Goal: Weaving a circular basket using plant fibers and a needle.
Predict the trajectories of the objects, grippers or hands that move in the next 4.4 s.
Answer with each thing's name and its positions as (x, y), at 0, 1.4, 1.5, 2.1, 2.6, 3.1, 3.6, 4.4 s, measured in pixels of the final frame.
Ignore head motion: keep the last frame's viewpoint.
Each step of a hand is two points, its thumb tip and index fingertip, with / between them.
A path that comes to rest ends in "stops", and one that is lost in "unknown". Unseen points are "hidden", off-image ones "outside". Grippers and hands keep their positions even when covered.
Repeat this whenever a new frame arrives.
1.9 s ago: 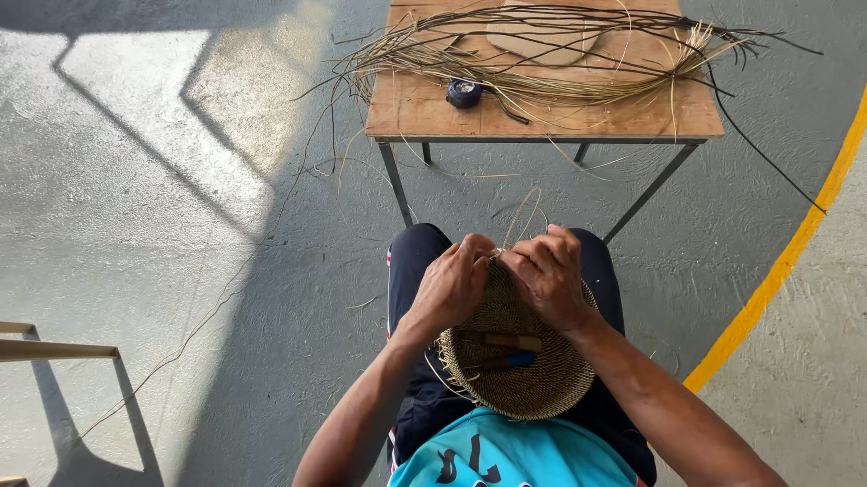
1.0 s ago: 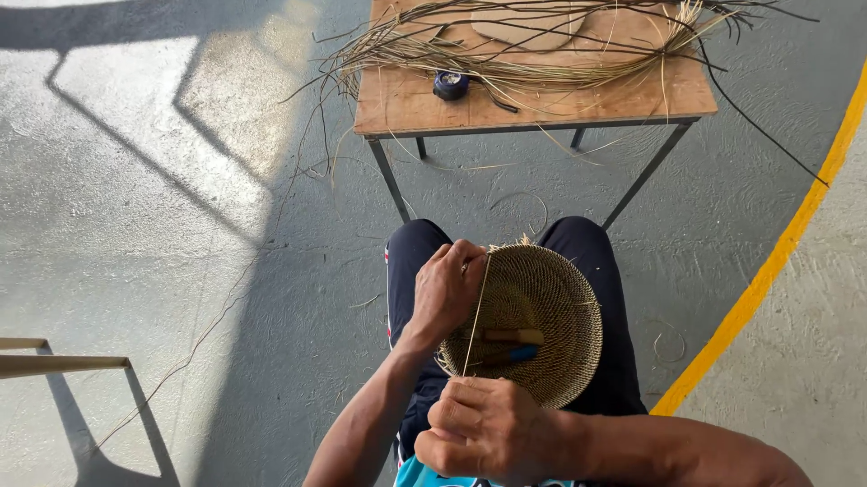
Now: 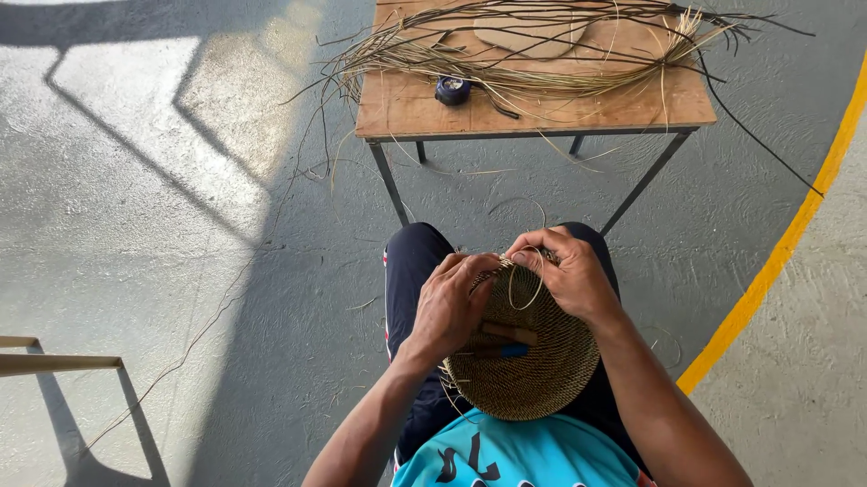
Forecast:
thin pale weaving fiber strand: (522, 303) (515, 292) (514, 293) (513, 294) (516, 301) (517, 297) (521, 312) (521, 324)

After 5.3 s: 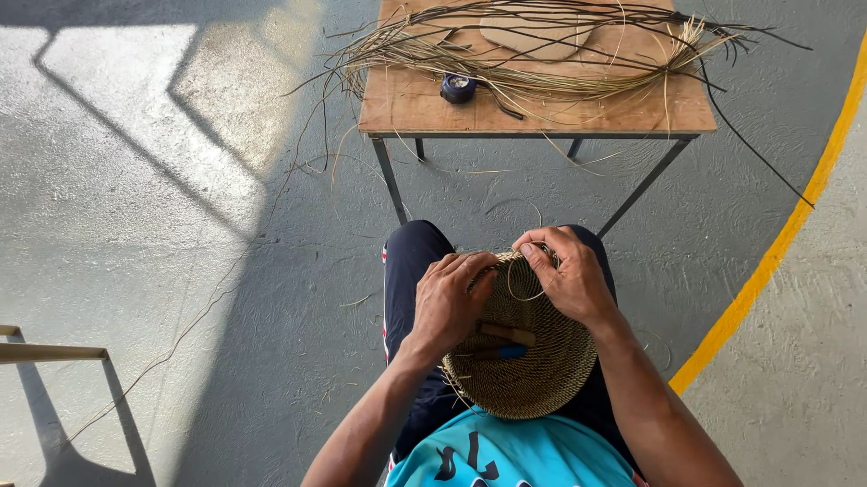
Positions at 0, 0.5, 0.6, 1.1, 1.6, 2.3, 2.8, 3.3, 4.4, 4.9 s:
round woven basket: (519, 337) (521, 337) (521, 337) (519, 338) (517, 336) (511, 319) (519, 304) (514, 292) (524, 308) (520, 307)
thin pale weaving fiber strand: (524, 299) (525, 301) (525, 301) (516, 288) (519, 282) (505, 250) (505, 250) (505, 250) (490, 278) (448, 247)
blue-handled needle awl: (505, 353) (505, 353) (505, 353) (505, 353) (505, 353) (506, 347) (510, 269) (503, 300) (490, 305) (485, 309)
left hand: (493, 274)/(492, 257) (494, 277)/(493, 260) (494, 276)/(493, 259) (492, 277)/(491, 259) (488, 279)/(488, 259) (468, 262)/(470, 245) (474, 280)/(466, 262) (470, 263)/(457, 245) (469, 277)/(462, 262) (462, 280)/(454, 268)
right hand: (525, 247)/(520, 242) (522, 248)/(519, 244) (521, 248)/(518, 244) (511, 252)/(506, 256) (520, 244)/(515, 242) (500, 363)/(488, 342) (482, 264)/(478, 263) (501, 300)/(495, 290) (489, 289)/(477, 277) (481, 287)/(467, 276)

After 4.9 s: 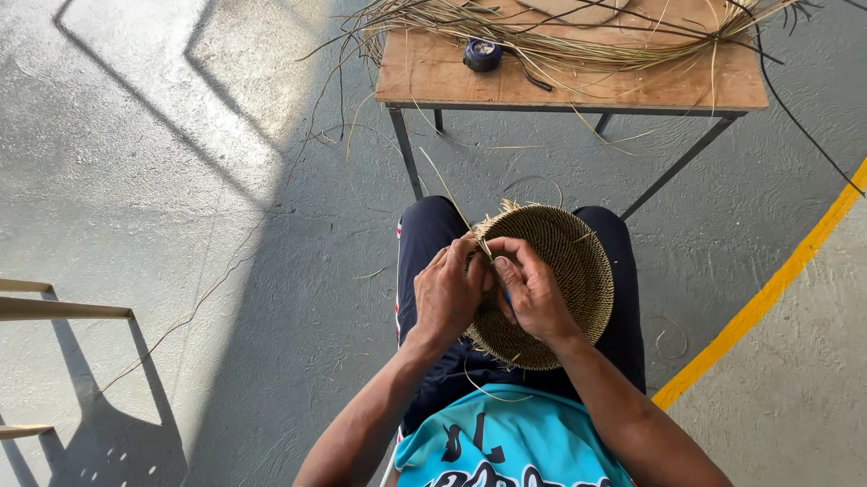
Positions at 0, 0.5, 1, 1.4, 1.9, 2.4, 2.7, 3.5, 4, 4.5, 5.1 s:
thin pale weaving fiber strand: (467, 226) (462, 225) (485, 253) (486, 255) (477, 260) (463, 230) (474, 245) (458, 237) (442, 241) (447, 233) (448, 236)
blue-handled needle awl: (503, 288) (497, 289) (488, 282) (488, 282) (490, 283) (491, 275) (490, 283) (487, 279) (483, 281) (486, 279) (489, 287)
left hand: (479, 255)/(471, 241) (476, 260)/(468, 245) (476, 267)/(464, 256) (476, 268)/(463, 258) (478, 269)/(467, 258) (479, 269)/(468, 249) (476, 268)/(461, 261) (473, 272)/(459, 264) stops
right hand: (499, 263)/(485, 250) (494, 262)/(483, 251) (488, 286)/(481, 256) (488, 285)/(479, 262) (488, 290)/(483, 266) (489, 278)/(482, 259) (487, 289)/(477, 262) (485, 284)/(473, 265) (479, 286)/(478, 263) (484, 282)/(479, 261) (488, 292)/(477, 263)

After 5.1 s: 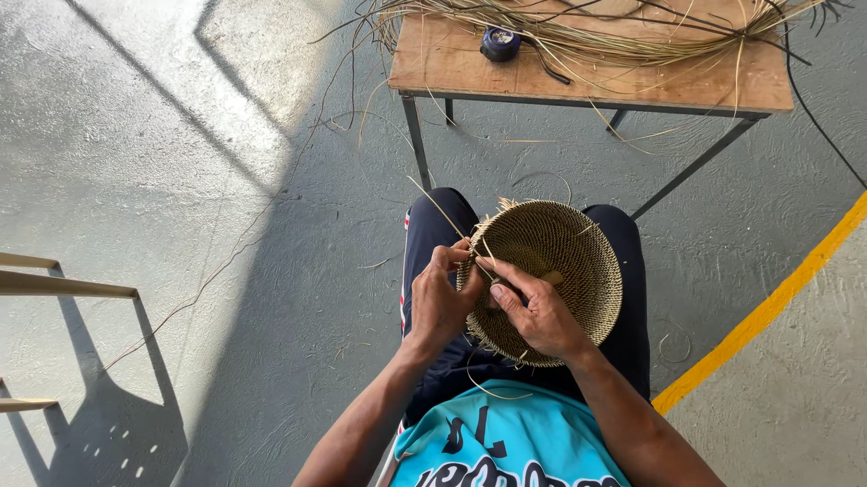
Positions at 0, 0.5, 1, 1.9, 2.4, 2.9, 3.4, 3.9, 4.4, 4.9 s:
round woven basket: (542, 283) (543, 284) (540, 282) (508, 263) (519, 268) (530, 275) stops
thin pale weaving fiber strand: (454, 227) (468, 230) (476, 240) (566, 342) (549, 274) (667, 269) (649, 248) (654, 271) stops
blue-handled needle awl: (496, 280) (496, 279) (526, 279) (593, 287) (589, 279) (786, 322) (629, 316) (622, 334) stops
left hand: (477, 268)/(463, 259) (479, 270)/(463, 266) (479, 269)/(462, 241) (514, 304)/(518, 296) (536, 292)/(522, 290) (557, 281)/(558, 281) (561, 283)/(565, 282) (566, 294)/(572, 284) (567, 299)/(573, 288) (566, 300)/(573, 292)
right hand: (493, 285)/(482, 256) (490, 285)/(479, 261) (510, 279)/(510, 265) (550, 308)/(540, 297) (560, 255)/(577, 274) (810, 290)/(781, 277) (589, 295)/(595, 289) (583, 312)/(589, 302) stops

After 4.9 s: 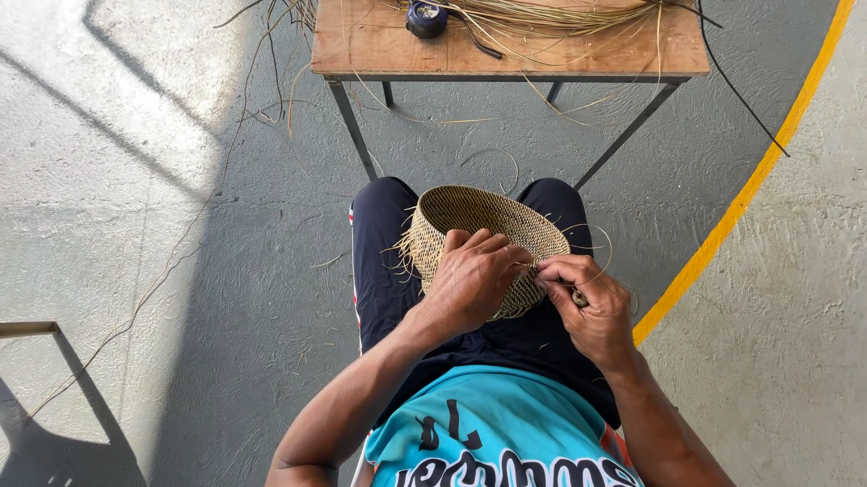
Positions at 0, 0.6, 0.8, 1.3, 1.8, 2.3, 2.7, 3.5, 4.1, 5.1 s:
thin pale weaving fiber strand: (604, 234) (537, 352) (550, 367) (531, 258) (531, 270) (597, 246) (584, 217) (583, 221) (581, 224) (512, 272)
blue-handled needle awl: (578, 296) (574, 302) (544, 311) (603, 240) (626, 260) (665, 294) (580, 282) (578, 285) (573, 286) (580, 250)
left hand: (523, 270)/(529, 262) (501, 314)/(504, 300) (495, 328)/(508, 308) (495, 324)/(499, 312) (500, 317)/(499, 308) (504, 280)/(515, 272) (508, 262)/(517, 257) (512, 257)/(520, 257) (511, 260)/(519, 257) (483, 311)/(504, 296)
right hand: (541, 283)/(545, 272) (543, 301)/(539, 285) (521, 306)/(514, 294) (560, 249)/(556, 238) (549, 226)/(567, 248) (690, 300)/(676, 259) (542, 266)/(543, 257) (540, 270)/(540, 260) (538, 271)/(538, 260) (552, 240)/(554, 219)

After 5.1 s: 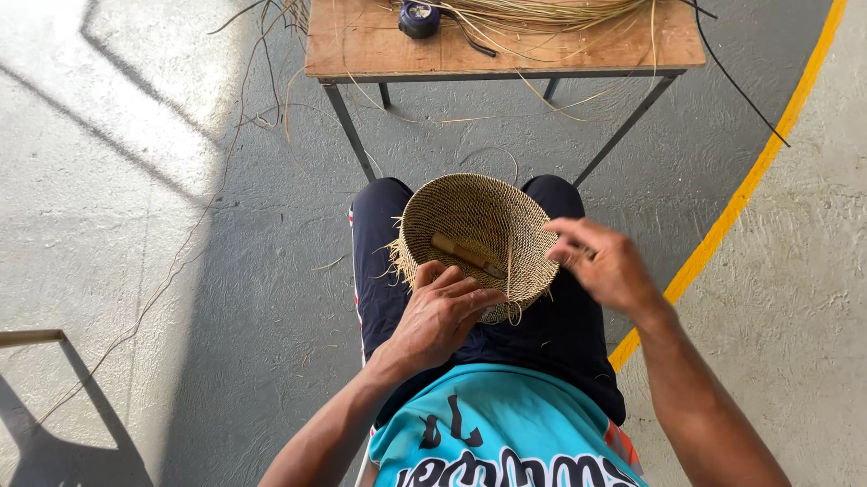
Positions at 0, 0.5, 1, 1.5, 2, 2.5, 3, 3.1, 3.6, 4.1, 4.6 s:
round woven basket: (480, 246) (481, 251) (477, 243) (477, 239) (478, 239) (478, 239) (477, 239) (477, 239) (479, 241) (471, 215) (481, 221)
thin pale weaving fiber strand: (512, 271) (541, 263) (575, 197) (574, 210) (573, 213) (576, 220) (576, 219) (576, 219) (572, 220) (491, 172) (554, 276)
blue-handled needle awl: (580, 248) (587, 263) (596, 283) (575, 269) (573, 269) (562, 275) (559, 276) (560, 276) (555, 280) (524, 338) (538, 331)
left hand: (484, 310)/(504, 295) (482, 305)/(507, 294) (492, 259)/(511, 251) (493, 248)/(513, 242) (495, 250)/(514, 242) (495, 247)/(514, 243) (496, 248)/(514, 246) (497, 247)/(515, 246) (511, 264)/(510, 251) (486, 244)/(485, 236) (514, 285)/(512, 278)
right hand: (551, 238)/(553, 217) (569, 197)/(588, 225) (565, 265)/(574, 246) (536, 255)/(536, 243) (536, 256)/(537, 245) (527, 261)/(529, 251) (527, 261)/(528, 251) (527, 262)/(530, 251) (524, 263)/(528, 252) (516, 340)/(517, 313) (540, 310)/(529, 291)

